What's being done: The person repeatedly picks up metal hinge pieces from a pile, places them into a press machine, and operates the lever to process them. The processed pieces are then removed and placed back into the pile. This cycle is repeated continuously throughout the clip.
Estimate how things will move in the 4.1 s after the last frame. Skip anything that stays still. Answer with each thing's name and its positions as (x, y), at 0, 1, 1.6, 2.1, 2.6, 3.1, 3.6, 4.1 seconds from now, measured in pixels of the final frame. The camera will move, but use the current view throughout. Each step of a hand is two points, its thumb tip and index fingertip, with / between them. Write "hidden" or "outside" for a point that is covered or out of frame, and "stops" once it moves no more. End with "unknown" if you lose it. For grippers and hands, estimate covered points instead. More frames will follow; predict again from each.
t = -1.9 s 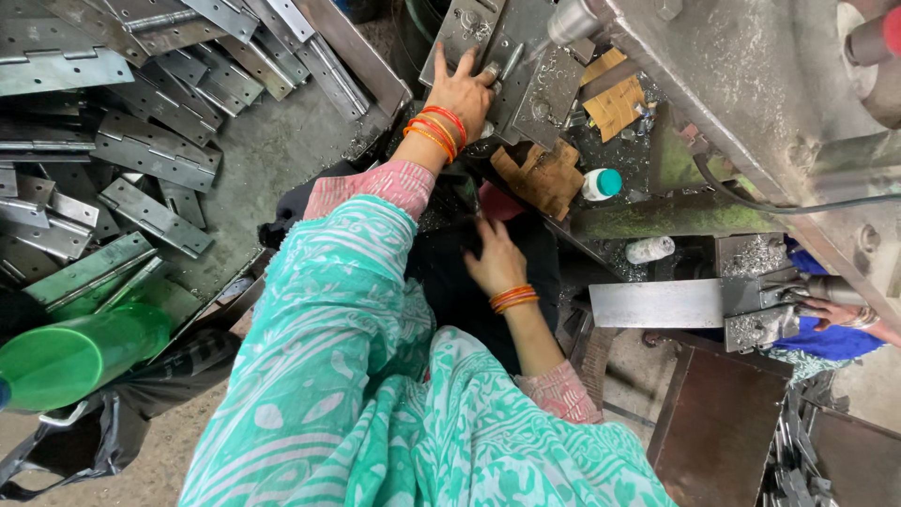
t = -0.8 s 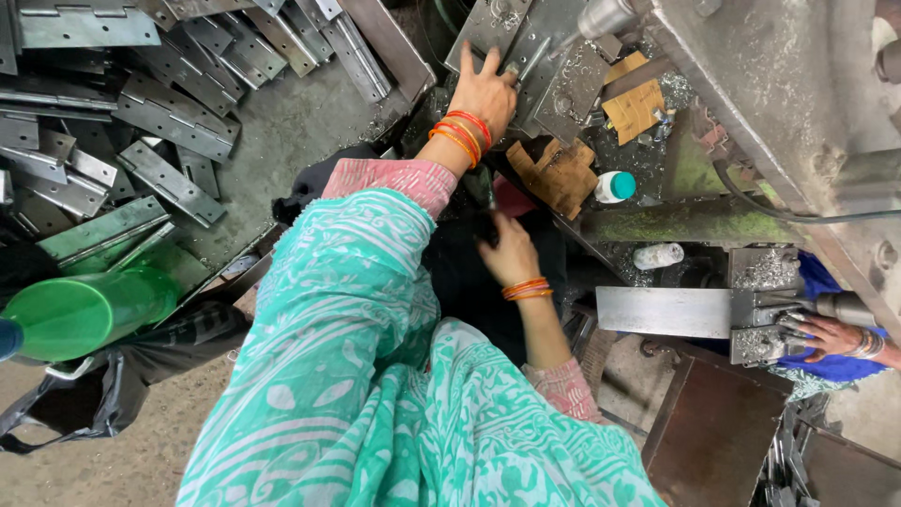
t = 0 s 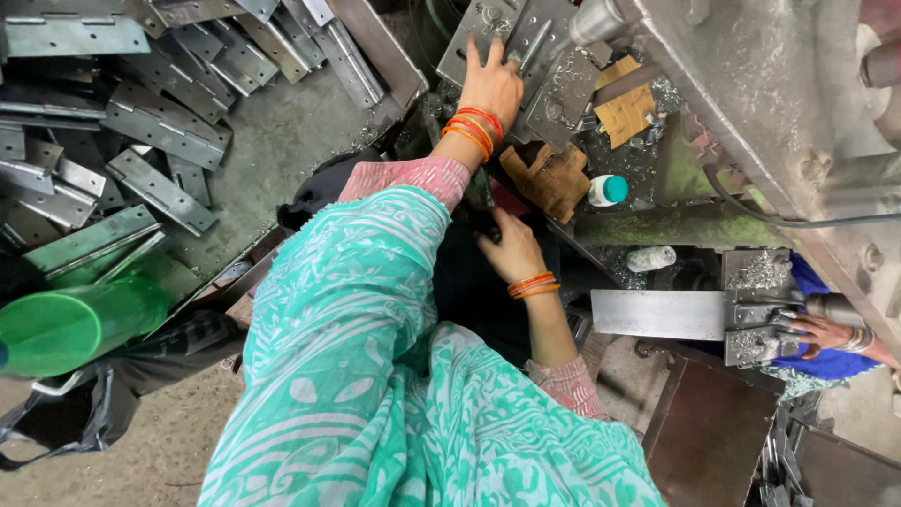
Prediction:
metal lever with black grip: (481, 201) (479, 218) (464, 198) (469, 189) (469, 185) (481, 189) (479, 186) (476, 201)
steel hinge: (532, 49) (544, 36) (543, 20) (543, 20) (543, 20) (543, 20) (543, 20) hidden
steel hinge: (349, 66) (349, 66) (349, 66) (348, 59) (318, 85) (507, 95) (513, 84) (517, 78)
left hand: (509, 93)/(507, 84) (526, 84)/(518, 76) (427, 39)/(415, 17) (352, 90)/(317, 59) (303, 94)/(258, 52) (482, 85)/(474, 43) (493, 132)/(490, 101) (479, 116)/(491, 99)
right hand: (479, 239)/(489, 212) (468, 253)/(475, 223) (480, 232)/(486, 209) (477, 221)/(485, 198) (476, 220)/(483, 197) (477, 221)/(487, 196) (472, 225)/(489, 196) (471, 240)/(485, 207)

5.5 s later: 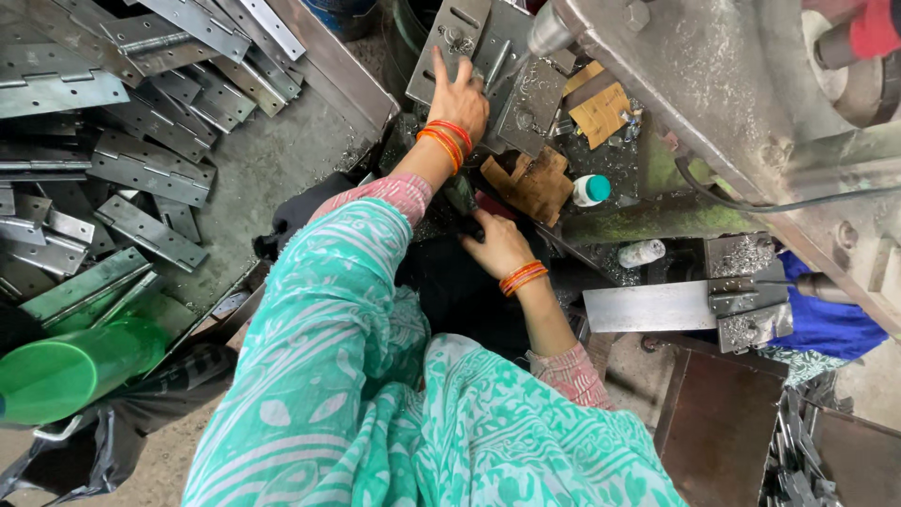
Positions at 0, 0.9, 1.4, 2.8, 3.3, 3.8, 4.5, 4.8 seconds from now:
metal lever with black grip: (463, 203) (462, 217) (460, 216) (459, 209) (464, 207) (476, 223) (476, 223) (463, 215)
steel hinge: (496, 70) (504, 52) (500, 55) (489, 72) (488, 103) (517, 114) (483, 108) (486, 92)
left hand: (479, 112)/(474, 101) (493, 93)/(485, 88) (485, 104)/(476, 97) (469, 128)/(463, 119) (476, 139)/(468, 132) (482, 95)/(488, 89) (463, 156)/(464, 126) (465, 129)/(466, 116)
right hand: (465, 240)/(475, 215) (456, 254)/(465, 227) (458, 251)/(462, 225) (461, 240)/(467, 216) (462, 233)/(477, 200) (531, 155)/(535, 147) (484, 180)/(490, 151) (462, 260)/(475, 225)

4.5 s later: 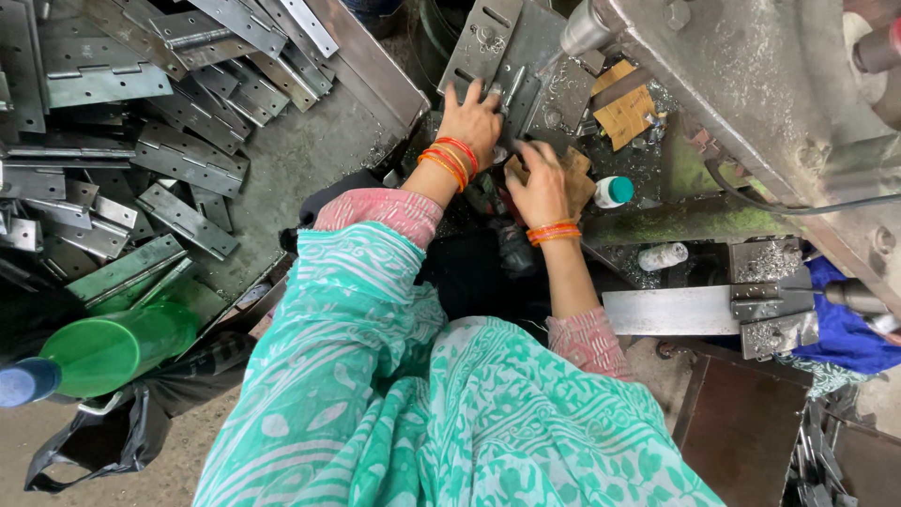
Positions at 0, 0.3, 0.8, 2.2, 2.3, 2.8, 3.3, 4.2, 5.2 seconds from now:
metal lever with black grip: (501, 218) (485, 209) (485, 204) (484, 208) (483, 212) (483, 220) (475, 234) (453, 211) (475, 202)
steel hinge: (511, 101) (513, 87) (517, 78) (533, 47) (536, 44) (542, 39) (554, 23) (536, 22) (536, 22)
steel hinge: (191, 159) (191, 159) (191, 159) (191, 159) (191, 159) (191, 159) (191, 159) (188, 175) (325, 106)
left hand: (488, 150)/(490, 120) (490, 123)/(492, 111) (492, 118)/(491, 110) (520, 98)/(505, 89) (524, 96)/(508, 89) (521, 92)/(514, 83) (531, 85)/(526, 60) (198, 155)/(169, 139) (331, 115)/(335, 102)
right hand: (508, 174)/(516, 145) (482, 254)/(496, 219) (485, 243)/(496, 217) (483, 242)/(491, 214) (487, 244)/(495, 219) (484, 251)/(489, 220) (466, 258)/(472, 236) (465, 239)/(469, 216) (475, 236)/(480, 212)

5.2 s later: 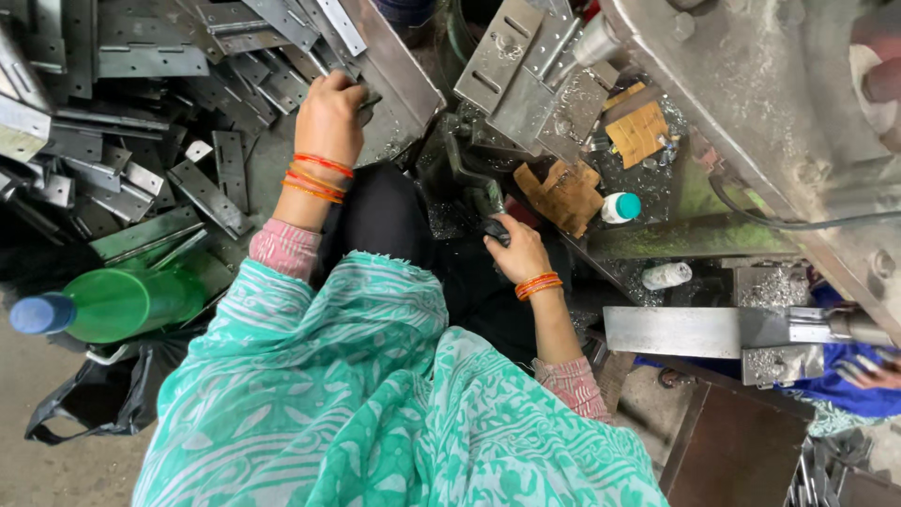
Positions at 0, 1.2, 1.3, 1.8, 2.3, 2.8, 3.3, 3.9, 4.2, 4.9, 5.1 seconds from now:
metal lever with black grip: (489, 206) (490, 221) (489, 221) (489, 220) (490, 217) (482, 235) (489, 229) (492, 216) (478, 237) (497, 208) (498, 209)
steel hinge: (358, 99) (541, 93) (540, 88) (534, 90) (532, 93) (533, 80) (549, 69) (547, 61) (552, 59) (531, 101) (529, 115)
left hand: (360, 112)/(366, 100) (509, 145)/(505, 128) (516, 139)/(512, 123) (510, 146)/(503, 131) (507, 138)/(504, 123) (513, 123)/(513, 110) (526, 110)/(527, 101) (530, 106)/(518, 98) (529, 103)/(526, 94) (498, 156)/(493, 149) (500, 153)/(502, 135)
right hand: (486, 239)/(492, 217) (480, 258)/(487, 230) (479, 260)/(486, 233) (482, 260)/(491, 232) (482, 254)/(492, 228) (465, 273)/(472, 248) (476, 264)/(488, 238) (490, 252)/(502, 225) (468, 267)/(474, 242) (488, 243)/(497, 219) (489, 243)/(496, 218)

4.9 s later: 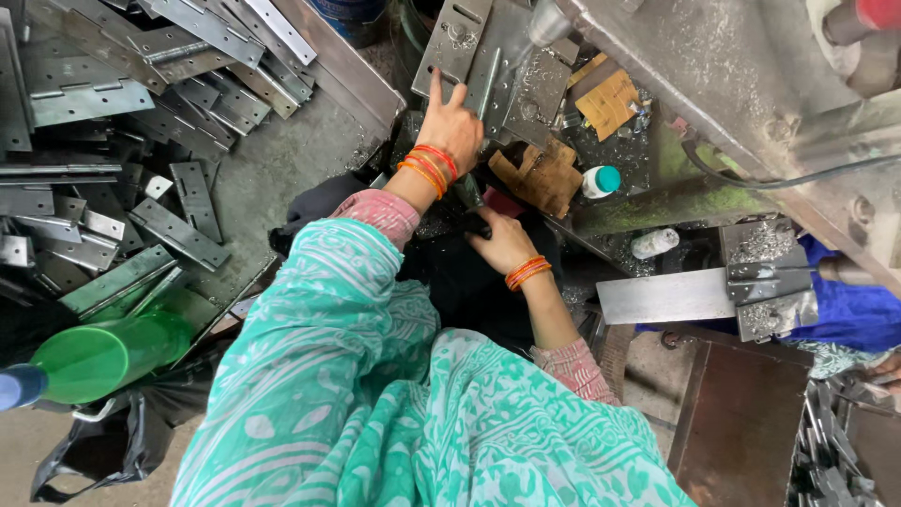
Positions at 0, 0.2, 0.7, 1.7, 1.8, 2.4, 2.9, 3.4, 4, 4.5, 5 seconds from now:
metal lever with black grip: (472, 200) (472, 200) (467, 197) (489, 218) (489, 218) (466, 224) (464, 230) (469, 209) (465, 215) (460, 226) (463, 225)
steel hinge: (487, 87) (486, 101) (487, 96) (490, 97) (490, 96) (492, 85) (498, 83) (496, 76) (499, 59) (505, 46) (507, 42)
left hand: (466, 146)/(459, 139) (467, 143)/(467, 124) (481, 129)/(485, 116) (476, 146)/(471, 115) (474, 152)/(468, 119) (469, 131)/(472, 108) (469, 135)/(475, 113) (474, 117)/(475, 103) (477, 105)/(475, 96) (485, 98)/(482, 88) (495, 88)/(482, 84)
right hand: (469, 237)/(474, 210) (469, 236)/(473, 209) (473, 220)/(485, 192) (486, 163)/(492, 128) (490, 178)/(496, 143) (458, 261)/(467, 230) (457, 265)/(464, 233) (475, 247)/(482, 218) (466, 251)/(474, 220) (447, 262)/(450, 235) (459, 257)/(464, 230)

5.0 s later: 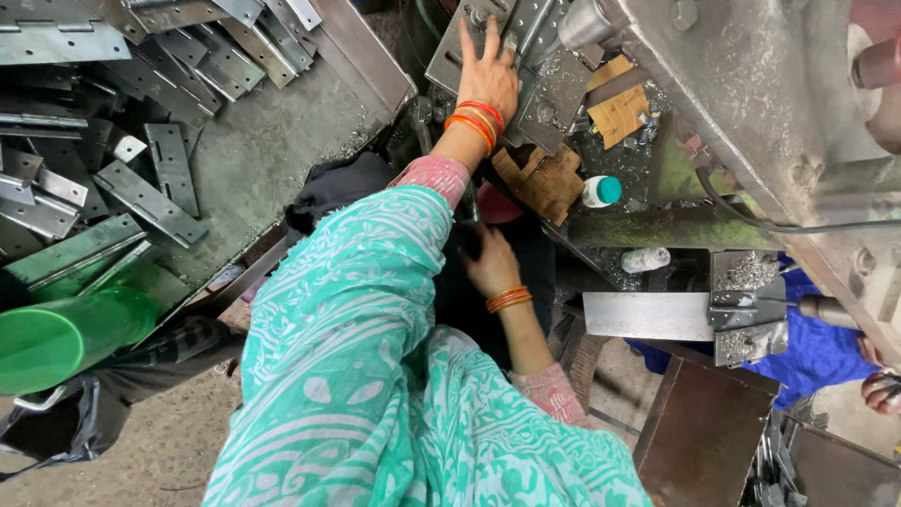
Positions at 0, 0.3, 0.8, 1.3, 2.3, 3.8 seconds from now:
metal lever with black grip: (469, 217) (470, 221) (455, 198) (463, 193) (481, 194) (476, 196)
steel hinge: hidden hidden hidden hidden (494, 79) (512, 67)
left hand: (518, 79)/(504, 72) (526, 76)/(517, 61) (288, 38)/(261, 14) (204, 21)/(202, 13) (470, 130)/(474, 89) (493, 107)/(489, 94)
right hand: (460, 249)/(469, 222) (459, 256)/(465, 230) (462, 223)/(469, 199) (468, 222)/(474, 197) (479, 226)/(487, 200) (474, 234)/(486, 206)

